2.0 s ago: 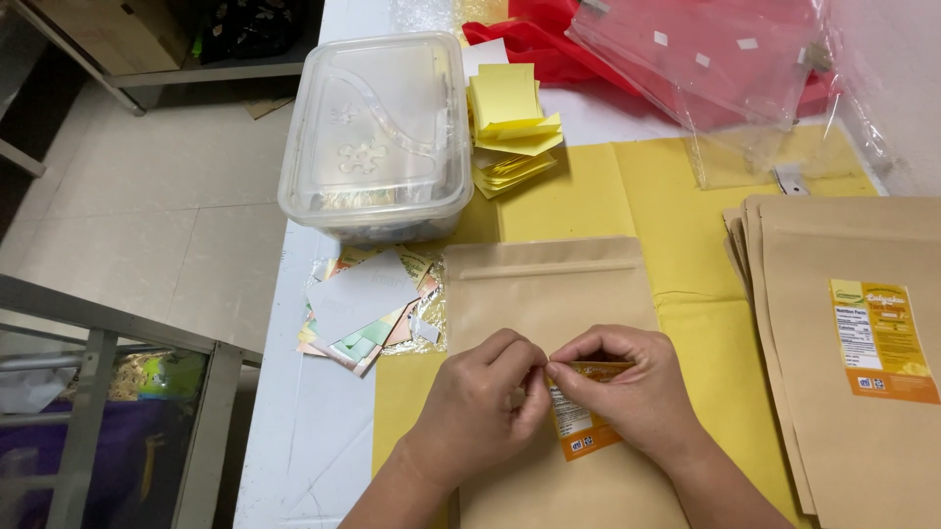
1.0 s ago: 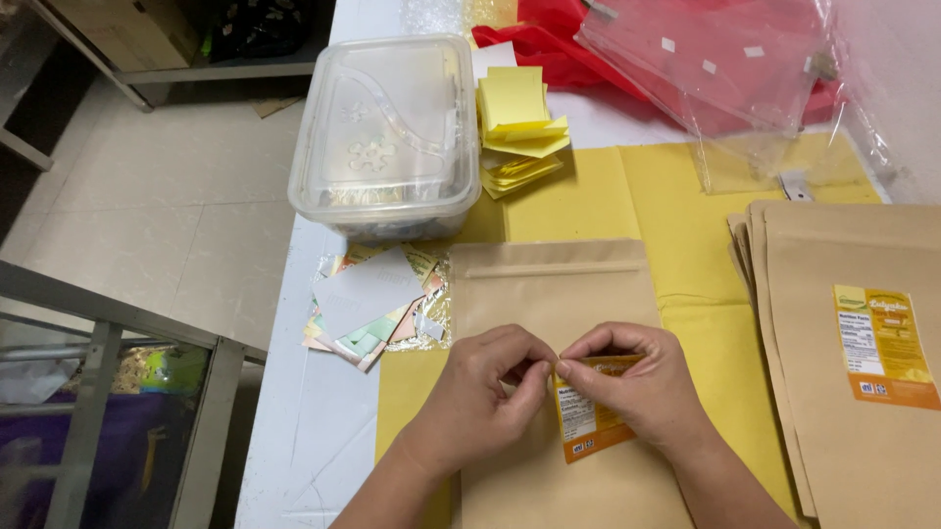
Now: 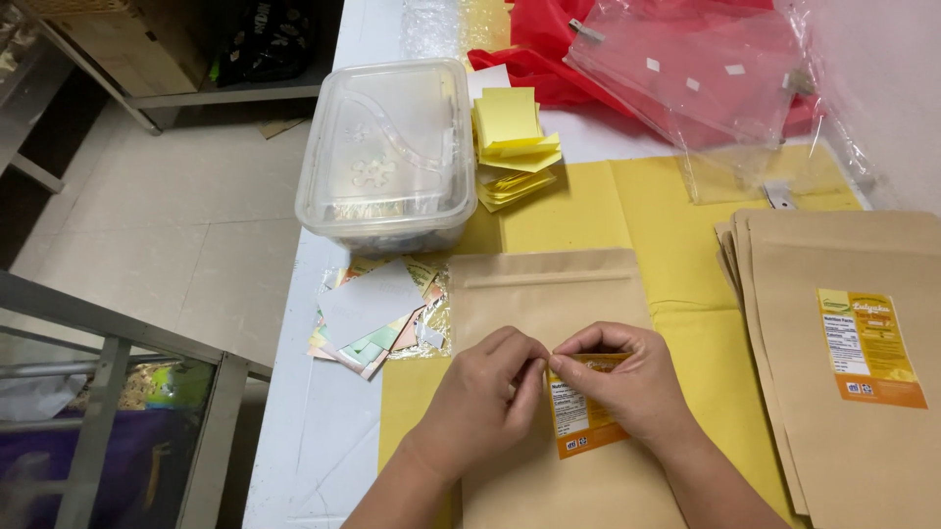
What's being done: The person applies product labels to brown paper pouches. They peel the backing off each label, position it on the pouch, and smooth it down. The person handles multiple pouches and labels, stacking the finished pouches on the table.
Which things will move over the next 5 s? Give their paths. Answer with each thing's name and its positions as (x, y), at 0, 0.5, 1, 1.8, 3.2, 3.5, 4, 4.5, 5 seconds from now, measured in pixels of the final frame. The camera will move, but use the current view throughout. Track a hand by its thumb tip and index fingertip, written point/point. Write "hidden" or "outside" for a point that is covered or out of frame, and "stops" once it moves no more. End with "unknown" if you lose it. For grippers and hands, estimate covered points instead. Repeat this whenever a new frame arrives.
yellow-orange nutrition label: (590, 407) (588, 409) (586, 405) (589, 411) (590, 413) (589, 413) (587, 411) (540, 336) (540, 340)
left hand: (536, 366)/(541, 368) (533, 367)/(536, 374) (535, 366)/(540, 369) (533, 367)/(539, 381) (539, 373)/(546, 379) (536, 374)/(542, 384) (534, 374)/(533, 383) (551, 382)/(550, 387) (547, 361)/(531, 366)
right hand: (553, 362)/(560, 364) (554, 366)/(560, 367) (552, 363)/(560, 364) (552, 372)/(562, 370) (551, 385)/(552, 371) (549, 378)/(558, 376) (548, 377)/(556, 371) (551, 378)/(566, 354) (562, 361)/(557, 348)

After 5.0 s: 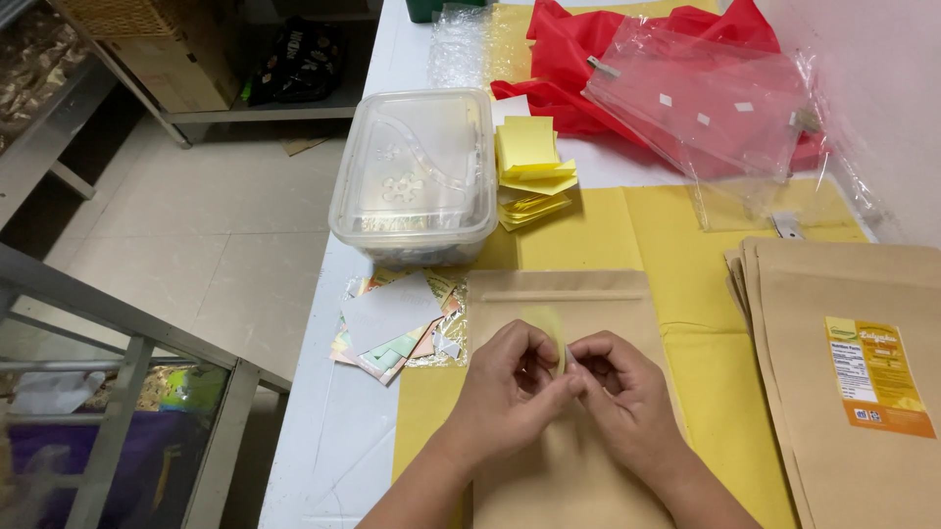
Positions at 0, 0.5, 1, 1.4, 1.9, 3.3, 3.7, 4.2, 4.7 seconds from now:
yellow-orange nutrition label: (556, 347) (577, 334) (563, 336) (575, 384) (569, 374) (570, 381) (572, 381) (573, 379) (564, 356)
left hand: (563, 366)/(547, 370) (539, 346)/(536, 325) (524, 352)/(548, 329) (564, 363)/(561, 364) (542, 360)/(533, 341) (543, 365)/(541, 357) (527, 376)/(536, 337) (511, 461)/(527, 467) (535, 418)/(541, 415)
right hand: (575, 368)/(571, 357) (595, 358)/(584, 341) (596, 388)/(602, 315) (559, 365)/(568, 369) (575, 367)/(579, 343) (591, 369)/(585, 358) (593, 366)/(585, 340) (569, 337)/(538, 330) (551, 328)/(537, 329)

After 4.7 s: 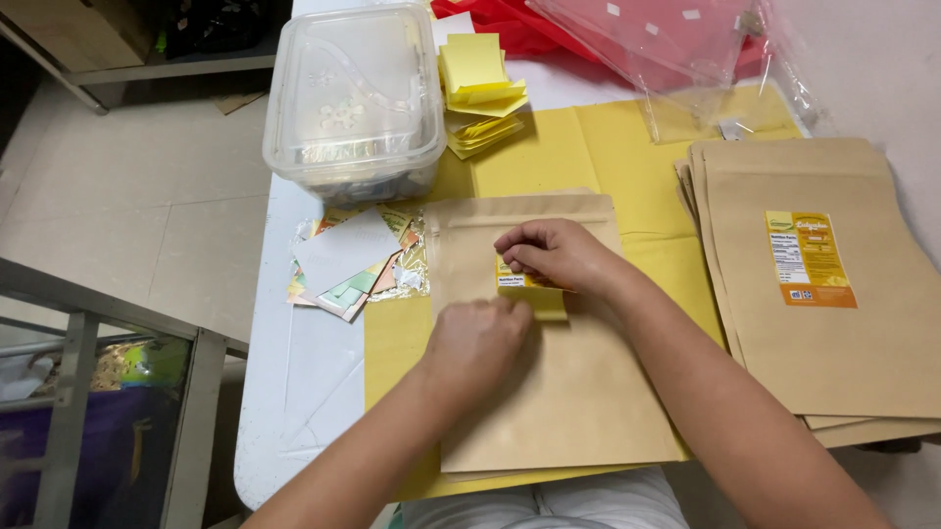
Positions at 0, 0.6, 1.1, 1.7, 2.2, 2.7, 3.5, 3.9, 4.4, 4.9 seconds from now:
yellow-orange nutrition label: (526, 275) (525, 310) (554, 296) (565, 295) (688, 263) (804, 265) stops
brown paper pouch: (544, 328) (542, 334) (556, 324) (571, 325) (699, 286) (805, 292) stops
brown paper pouch: hidden hidden (518, 335) (518, 335) (518, 335) (518, 335) (528, 332) (536, 336) (540, 336) (540, 324)
yellow label backing paper: (538, 304) (533, 130) (506, 101) (486, 99) stops
left hand: (502, 337)/(508, 334) (475, 174)/(475, 184) (507, 130)/(510, 97) (486, 378)/(482, 328) (487, 392)/(479, 322) (368, 299)/(330, 257) (443, 342)/(422, 301) (444, 337)/(432, 293) (449, 335)/(440, 287) (440, 332)/(429, 286)
right hand: (512, 249)/(498, 252) (498, 358)/(491, 281) (548, 301)/(527, 269) (628, 325)/(656, 273) (800, 277)/(824, 216) unknown

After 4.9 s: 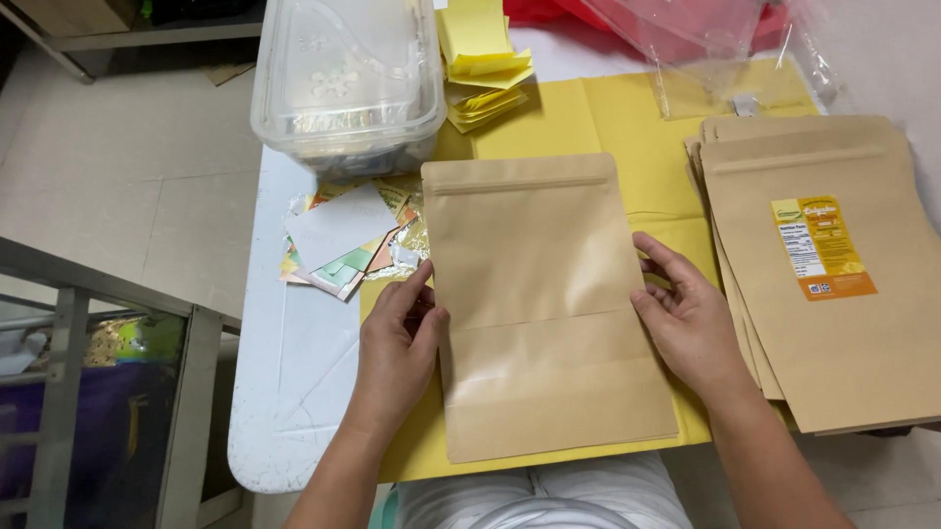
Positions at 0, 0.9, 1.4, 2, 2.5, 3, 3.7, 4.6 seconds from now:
stack of assorted labels: (347, 235) (352, 228) (342, 218) (327, 213) (315, 210) (292, 189) (278, 170) (420, 239)
yellow-orange nutrition label: hidden hidden hidden (370, 231) (341, 241) (361, 233) (387, 284) (375, 389)
left hand: (437, 311)/(425, 264) (362, 260)/(333, 220) (327, 240)/(333, 230) (322, 239)/(332, 233) (316, 242)/(326, 237) (281, 232)/(295, 217) (257, 221)/(278, 199) (435, 278)/(437, 233)
right hand: (635, 298)/(642, 236) (572, 290)/(566, 234) (437, 247)/(427, 211) (368, 218)/(400, 186) (345, 218)/(347, 187) (390, 238)/(403, 177) (408, 273)/(410, 233) (438, 235)/(463, 199)

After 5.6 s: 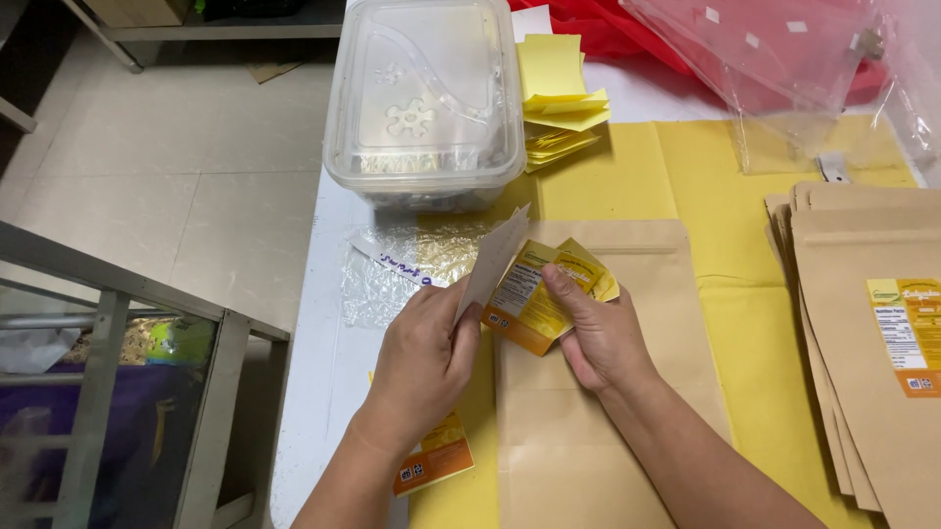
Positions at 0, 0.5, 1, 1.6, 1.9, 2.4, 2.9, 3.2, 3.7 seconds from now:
left hand: (467, 309)/(485, 281) (485, 316)/(508, 278) (551, 354)/(522, 273) (483, 306)/(491, 268) (491, 306)/(495, 264) (538, 326)/(525, 261) (512, 309)/(513, 251) (501, 305)/(505, 258) (520, 323)/(481, 251)
right hand: (542, 267)/(549, 251) (551, 272)/(543, 258) (526, 302)/(533, 253) (543, 283)/(532, 268) (528, 286)/(523, 266) (519, 303)/(530, 249) (555, 282)/(525, 255) (563, 267)/(526, 255) (542, 275)/(527, 255)

